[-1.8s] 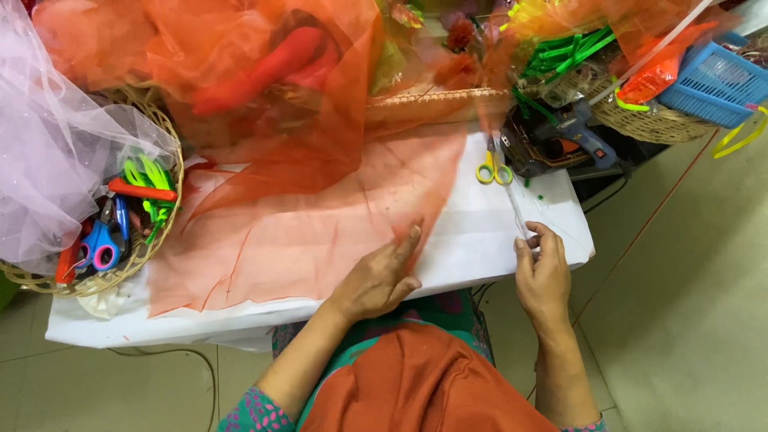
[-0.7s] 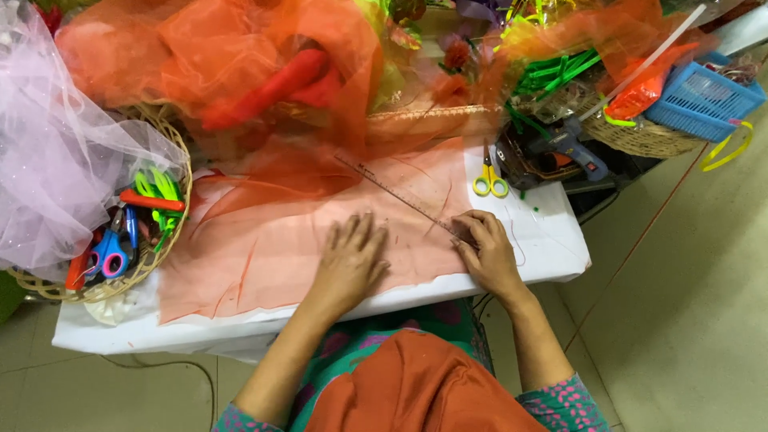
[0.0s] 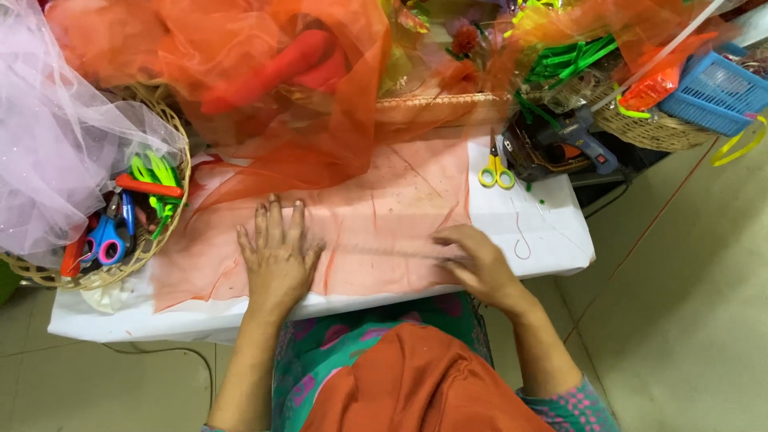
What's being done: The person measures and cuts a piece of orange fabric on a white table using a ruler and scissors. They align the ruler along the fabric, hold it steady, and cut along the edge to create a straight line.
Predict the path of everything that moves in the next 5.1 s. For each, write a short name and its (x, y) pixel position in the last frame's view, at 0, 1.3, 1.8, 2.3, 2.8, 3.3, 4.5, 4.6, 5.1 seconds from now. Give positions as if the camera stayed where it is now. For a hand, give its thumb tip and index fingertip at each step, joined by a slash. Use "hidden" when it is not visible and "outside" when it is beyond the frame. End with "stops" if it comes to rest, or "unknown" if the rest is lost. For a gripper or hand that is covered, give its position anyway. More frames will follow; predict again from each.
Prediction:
clear plastic ruler: (378, 250) (404, 259) (402, 243) (399, 246) (398, 247) (396, 251) stops
left hand: (321, 246)/(300, 205) (357, 267)/(349, 227) (348, 251)/(341, 222) (361, 306)/(354, 279) (345, 291)/(334, 258) (343, 295)/(333, 264) (352, 309)/(339, 269) (355, 311)/(341, 270) (390, 316)/(387, 275)
right hand: (439, 260)/(433, 238) (456, 228)/(453, 199) (484, 212)/(478, 196) (469, 266)/(472, 252) (471, 250)/(485, 228) (471, 254)/(483, 232) (482, 260)/(483, 241) (485, 255)/(484, 240) (479, 255)/(474, 243)

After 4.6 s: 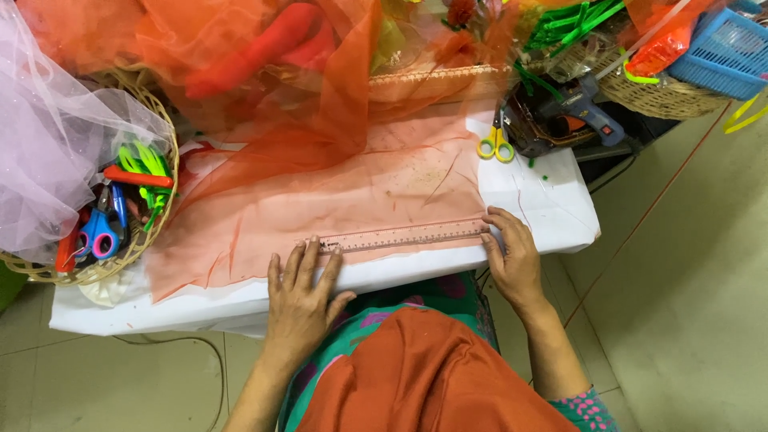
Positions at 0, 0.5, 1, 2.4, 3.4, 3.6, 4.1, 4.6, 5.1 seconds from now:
left hand: (354, 295)/(338, 254) (390, 299)/(385, 258) (385, 293)/(383, 258) (324, 284)/(308, 259) (318, 293)/(309, 268) (319, 293)/(309, 269) (325, 295)/(310, 267) (323, 298)/(307, 267) (259, 260)/(245, 236)
right hand: (485, 234)/(484, 218) (479, 234)/(473, 222) (479, 233)/(475, 219) (475, 235)/(470, 220) (472, 238)/(465, 228) (472, 238)/(467, 227) (480, 238)/(478, 226) (488, 235)/(481, 223) (493, 243)/(491, 239)

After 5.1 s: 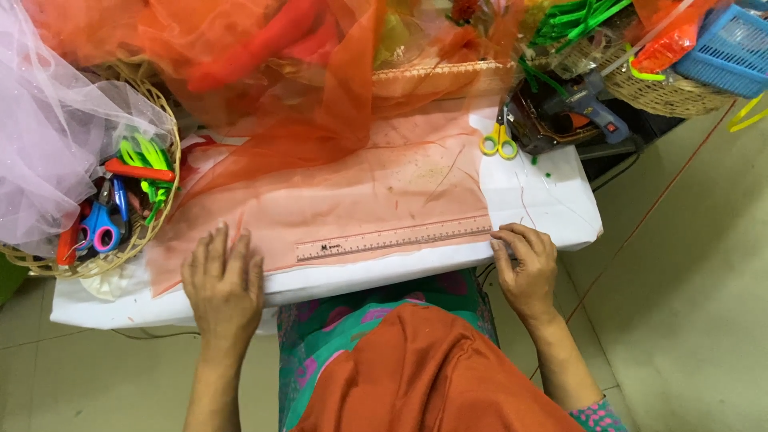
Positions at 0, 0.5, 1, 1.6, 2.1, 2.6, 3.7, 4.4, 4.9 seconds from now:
left hand: (260, 256)/(247, 232) (255, 272)/(236, 243) (262, 267)/(241, 238) (369, 290)/(364, 265) (386, 294)/(387, 261) (384, 297)/(386, 263) (390, 284)/(389, 251) (306, 297)/(298, 273) (390, 275)/(386, 247)
right hand: (495, 241)/(492, 236) (490, 251)/(488, 245) (492, 229)/(491, 219) (498, 225)/(496, 215) (426, 270)/(419, 253) (420, 273)/(413, 261) (414, 266)/(408, 249) (411, 260)/(401, 246) (411, 259)/(402, 245)

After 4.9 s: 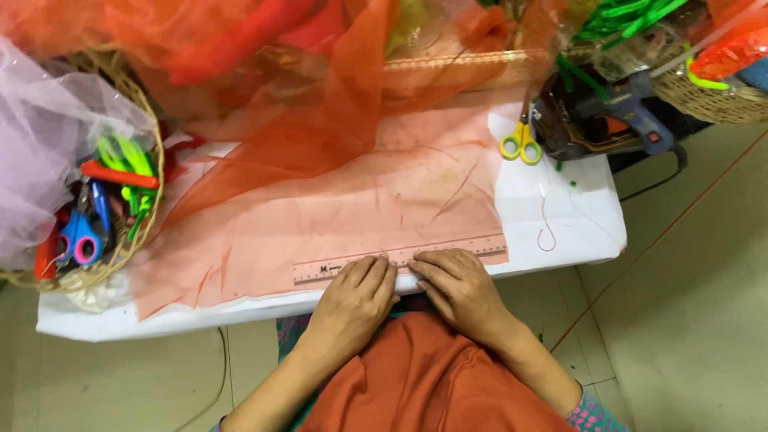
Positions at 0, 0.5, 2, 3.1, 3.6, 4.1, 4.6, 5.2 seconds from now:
yellow-handled scissors: (523, 133) (523, 133) (577, 223) (551, 230) (547, 231) (542, 229) (542, 230) (535, 232)
left hand: (396, 294)/(393, 265) (386, 291)/(399, 262) (393, 297)/(409, 261) stops
right hand: (420, 279)/(411, 264) (470, 254)/(466, 237) (606, 239)/(586, 218) (588, 238)/(558, 224) (579, 245)/(554, 229) (575, 239)/(548, 232) (571, 239)/(549, 236) (567, 245)/(543, 235)

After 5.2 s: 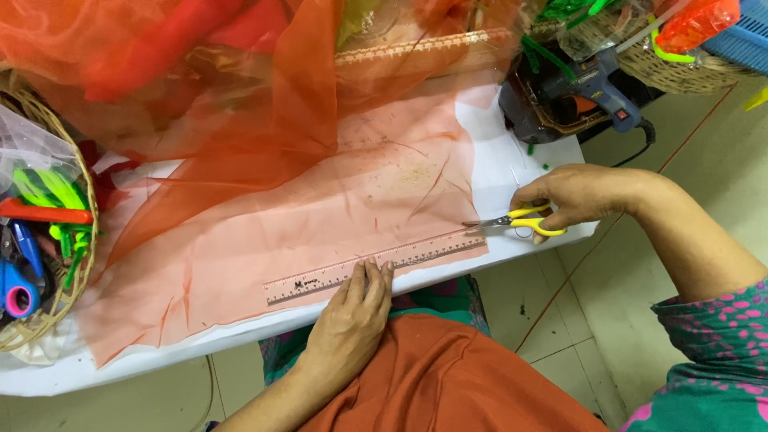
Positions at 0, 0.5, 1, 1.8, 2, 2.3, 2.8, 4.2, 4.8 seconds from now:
yellow-handled scissors: (512, 220) (507, 222) (501, 220) (490, 227) (484, 232) (481, 232) (479, 230) (461, 236) (454, 235)
right hand: (545, 230)/(520, 221) (540, 232)/(517, 222) (532, 227)/(513, 223) (523, 239)/(503, 228) (515, 247)/(496, 233) (513, 242)/(494, 235) (511, 240)/(494, 232) (492, 247)/(470, 238) (485, 246)/(476, 246)

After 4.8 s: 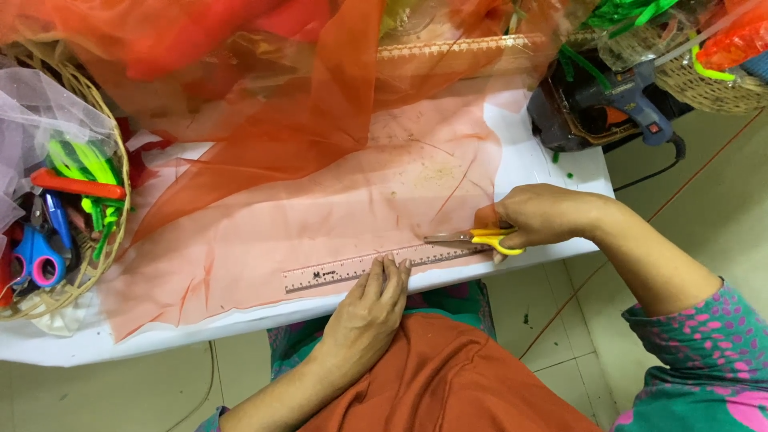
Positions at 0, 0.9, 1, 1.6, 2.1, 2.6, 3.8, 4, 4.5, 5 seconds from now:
right hand: (505, 250)/(496, 250) (491, 267)/(479, 242) (502, 257)/(482, 243) (497, 255)/(475, 241) (514, 255)/(500, 241) (495, 267)/(483, 246) (506, 260)/(500, 242) (495, 261)/(496, 243) (494, 251)/(487, 242) (517, 246)/(513, 233)

